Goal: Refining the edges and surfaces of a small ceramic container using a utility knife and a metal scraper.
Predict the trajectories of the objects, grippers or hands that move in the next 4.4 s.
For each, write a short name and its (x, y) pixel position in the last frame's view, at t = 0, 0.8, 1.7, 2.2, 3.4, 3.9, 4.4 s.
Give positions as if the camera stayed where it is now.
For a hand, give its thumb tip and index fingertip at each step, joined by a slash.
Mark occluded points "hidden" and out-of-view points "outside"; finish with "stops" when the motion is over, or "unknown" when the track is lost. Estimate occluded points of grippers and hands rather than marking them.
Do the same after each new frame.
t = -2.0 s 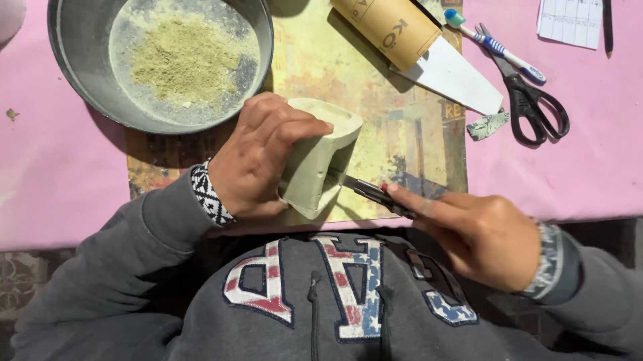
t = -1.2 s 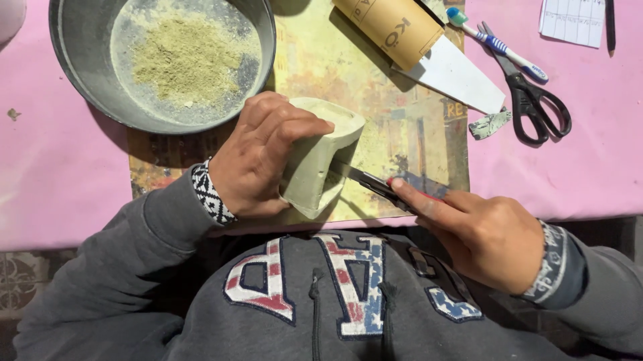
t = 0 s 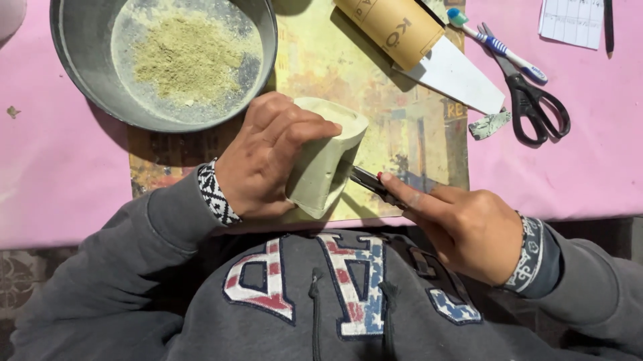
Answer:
pale green square ceramic container: (325, 155) (322, 154) outside outside (269, 153) (277, 160) (287, 159)
red utility knife: (390, 192) (381, 194) (320, 50) (322, 52) (448, 161) (443, 161) (406, 224)
left hand: (309, 192)/(335, 126) (301, 193)/(327, 126) (200, 20)/(240, 13) (199, 36)/(226, 9) (272, 189)/(221, 107) (278, 199)/(234, 116) (294, 202)/(254, 121)
right hand: (421, 221)/(384, 174) (416, 220)/(376, 175) (362, 61)/(300, 47) (370, 71)/(320, 49) (463, 187)/(461, 147) (463, 186)/(458, 149) (461, 258)/(434, 221)

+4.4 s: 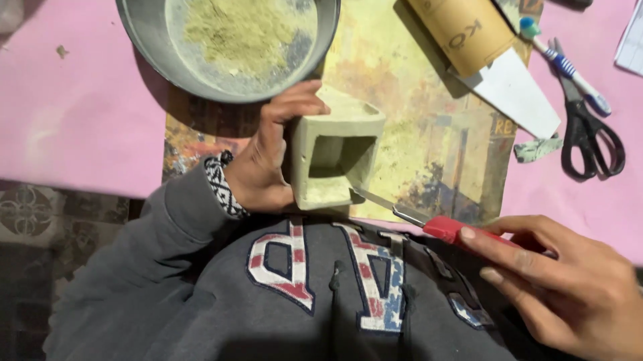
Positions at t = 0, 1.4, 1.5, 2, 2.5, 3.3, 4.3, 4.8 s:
red utility knife: (442, 229) (384, 209) (380, 205) (374, 204) (390, 199) (387, 191) (380, 184) (375, 183)
left hand: (333, 193)/(317, 109) (333, 194)/(321, 124) (333, 195)/(319, 121) (333, 193)/(320, 118) (333, 189)/(320, 122) (332, 189)/(322, 121) (336, 194)/(321, 123) (342, 203)/(318, 123)
right hand: (493, 269)/(474, 230) (442, 275)/(383, 202) (447, 266)/(391, 200) (441, 261)/(377, 203) (448, 255)/(399, 197) (451, 236)/(388, 179) (440, 229)/(378, 175) (434, 233)/(381, 177)

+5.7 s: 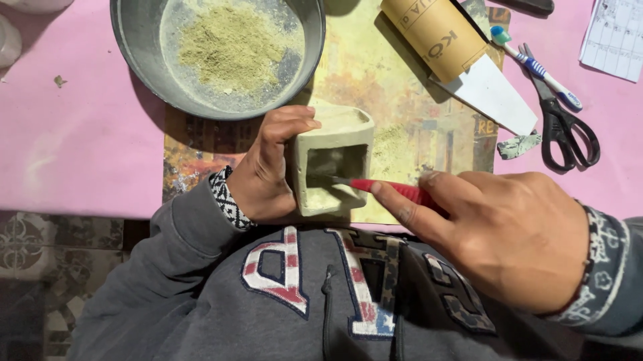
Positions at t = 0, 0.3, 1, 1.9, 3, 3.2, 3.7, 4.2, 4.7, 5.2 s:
pale green square ceramic container: (333, 160) (335, 160) (337, 160) (333, 160) (301, 166) (246, 11) outside (312, 40) (352, 107) (354, 117)
red utility knife: (376, 188) (377, 189) (373, 192) (393, 187) (490, 183) (488, 186) (488, 181) (503, 167) (500, 163) (481, 183)
left hand: (330, 196)/(311, 126) (328, 193)/(313, 127) (328, 193)/(315, 129) (328, 194)/(309, 123) (293, 223)/(254, 145) (243, 71)/(258, 51) (209, 4)/outside (304, 98)/outside (312, 140)/(332, 48) (308, 146)/(313, 56)
right hand: (446, 229)/(381, 179) (447, 236)/(376, 177) (425, 239)/(375, 187) (448, 237)/(412, 182) (523, 202)/(501, 172) (521, 207)/(500, 178) (521, 202)/(500, 174) (530, 200)/(511, 166) (524, 196)/(508, 168) (508, 201)/(497, 169)

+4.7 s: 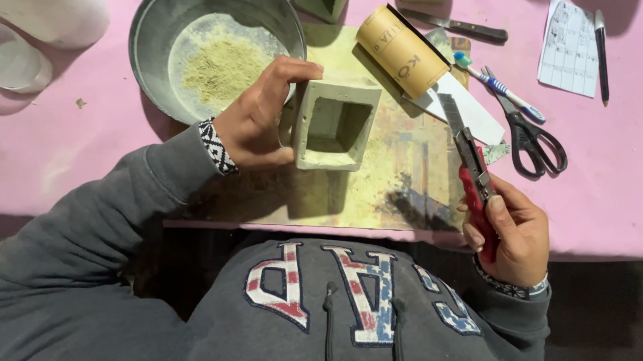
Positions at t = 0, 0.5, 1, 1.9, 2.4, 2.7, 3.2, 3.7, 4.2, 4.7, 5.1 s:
pale green square ceramic container: (335, 124) (335, 132) (340, 146) (358, 121) (343, 126) (348, 125) (348, 128) (346, 128) (350, 129) stops
red utility knife: (473, 170) (458, 189) (414, 196) (424, 188) (397, 174) (400, 178) (392, 168) (394, 170) (393, 167) (391, 169) (391, 172)
left hand: (301, 156)/(313, 76) (298, 161)/(295, 82) (324, 162)/(348, 106) (328, 149)/(357, 129) (323, 180)/(368, 106) (386, 152)/(410, 90) (390, 135)/(397, 101) (388, 139)/(400, 103) stops
right hand: (497, 199)/(482, 174) (482, 203)/(471, 175) (440, 224)/(434, 190) (440, 217)/(439, 181) (414, 206)/(403, 172) (402, 214)/(394, 172) (393, 201)/(388, 162) (407, 204)/(393, 165) (397, 203)/(394, 162) (393, 198)/(390, 164) (389, 199)/(389, 167)

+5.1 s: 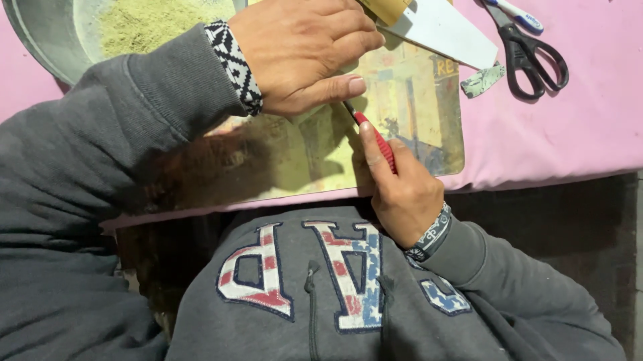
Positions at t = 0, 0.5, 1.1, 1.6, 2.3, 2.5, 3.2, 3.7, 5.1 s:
pale green square ceramic container: (311, 83) (315, 84) (317, 84) (330, 68) (304, 73) (306, 73) (323, 69) stops
red utility knife: (368, 128) (367, 123) (364, 122) (343, 146) (342, 162) (336, 160) (345, 177) (352, 173) (353, 167)
left hand: (361, 86)/(373, 38) (360, 81)/(375, 35) (361, 84)/(373, 39) (328, 61)/(355, 15) (315, 59)/(335, 22) (317, 63)/(335, 23) (295, 109)/(382, 11) (306, 58)/(376, 12) (294, 75)/(373, 19)
right hand: (369, 159)/(364, 123) (374, 158)/(366, 117) (368, 159)/(363, 116) (370, 190)/(353, 139) (359, 189)/(356, 149) (359, 189)/(346, 154) (371, 181)/(334, 151) (379, 181)/(342, 149) (378, 177)/(343, 146)

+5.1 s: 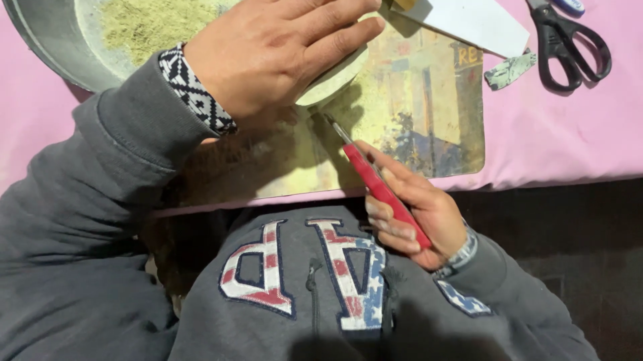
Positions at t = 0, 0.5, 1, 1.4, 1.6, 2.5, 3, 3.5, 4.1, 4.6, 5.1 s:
red utility knife: (364, 168) (351, 175) (362, 186) (366, 176) (350, 172) (365, 185) (361, 177) (381, 193) (367, 184) (362, 178) (360, 174)
left hand: (301, 80)/(375, 19) (308, 79)/(370, 20) (319, 69)/(373, 21) (316, 72)/(376, 18) (315, 72)/(373, 17) (317, 70)/(369, 22) (321, 74)/(366, 23) (321, 72)/(366, 22) (319, 73)/(364, 21) (318, 73)/(364, 22) (318, 78)/(369, 23)
right hand: (389, 178)/(354, 148) (380, 175)/(348, 145) (389, 191)/(353, 158) (393, 182)/(358, 153) (378, 177)/(346, 147) (394, 189)/(358, 154) (389, 182)/(356, 147) (406, 194)/(371, 160) (397, 188)/(360, 155) (387, 181)/(354, 148) (389, 180)/(355, 149)

